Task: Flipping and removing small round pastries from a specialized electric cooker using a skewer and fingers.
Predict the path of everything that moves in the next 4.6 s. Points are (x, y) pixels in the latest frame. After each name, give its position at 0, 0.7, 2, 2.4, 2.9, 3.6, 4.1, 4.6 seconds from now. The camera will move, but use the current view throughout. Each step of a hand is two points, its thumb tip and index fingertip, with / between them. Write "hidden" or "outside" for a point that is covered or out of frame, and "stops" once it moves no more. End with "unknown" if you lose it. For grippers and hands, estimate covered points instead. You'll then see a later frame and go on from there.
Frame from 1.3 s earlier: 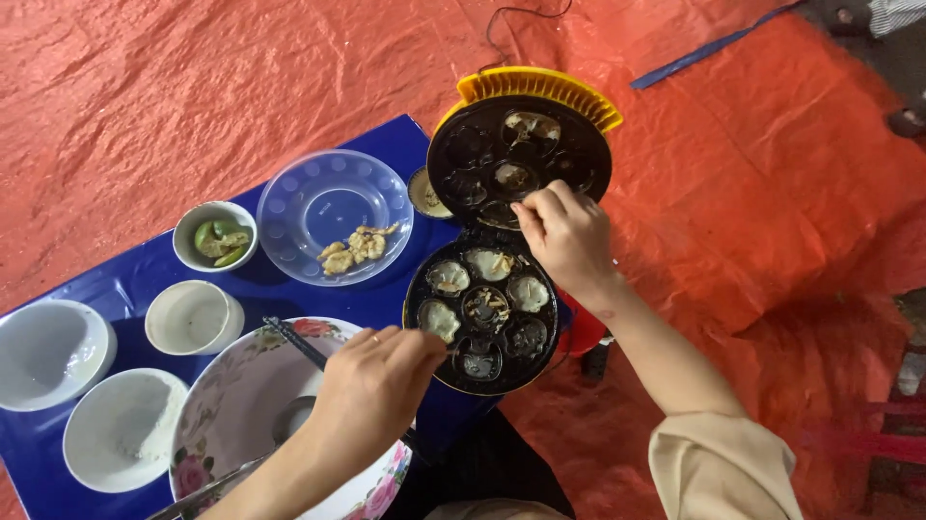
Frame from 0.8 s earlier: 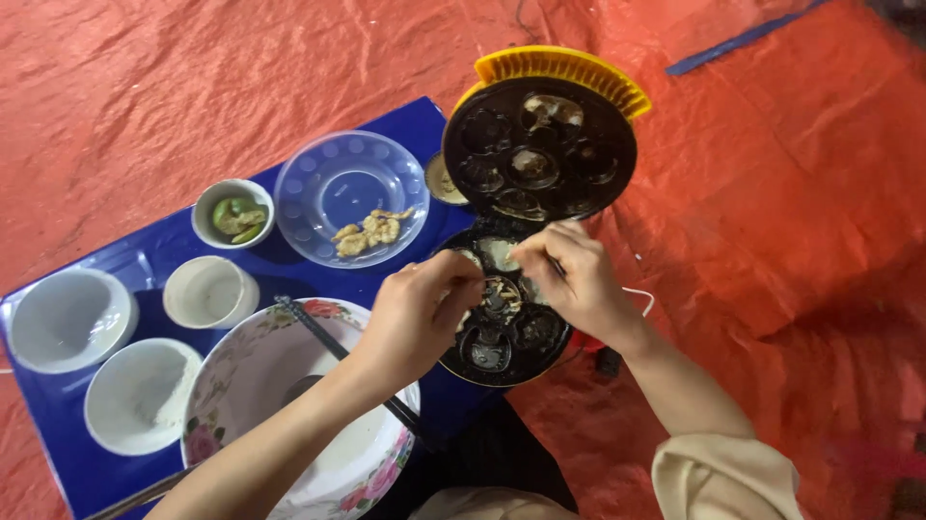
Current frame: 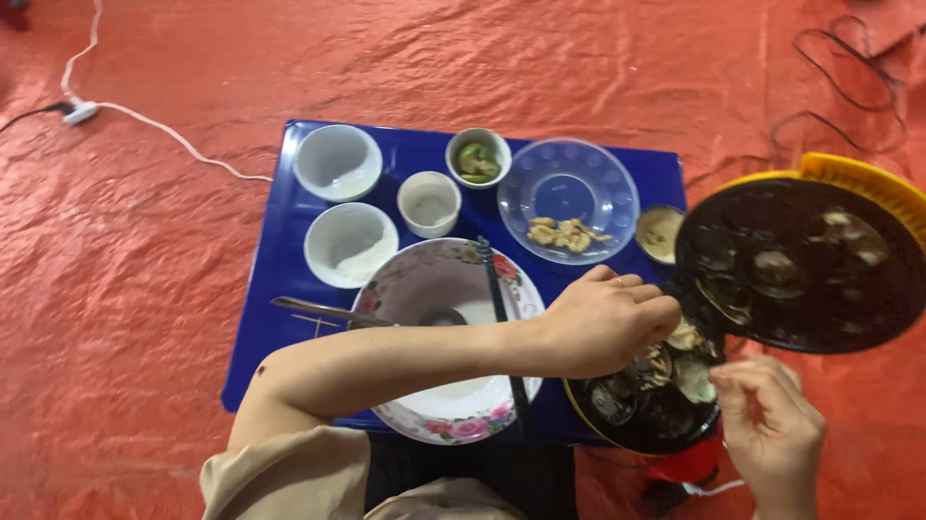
thin wooden skewer: hidden hidden hidden (755, 264) (827, 244) hidden hidden hidden
left hand: (653, 334)/(656, 333) (719, 476)/(778, 443) (678, 299)/(682, 301) (742, 256)/(736, 263) (810, 236)/(808, 246) (832, 211)/(812, 224) (835, 208)/(816, 223) (829, 214)/(808, 224)
right hand: (720, 373)/(720, 380) (791, 339)/(731, 319) outside (910, 244)/outside outside (849, 242)/outside (856, 238)/outside (832, 242)/outside

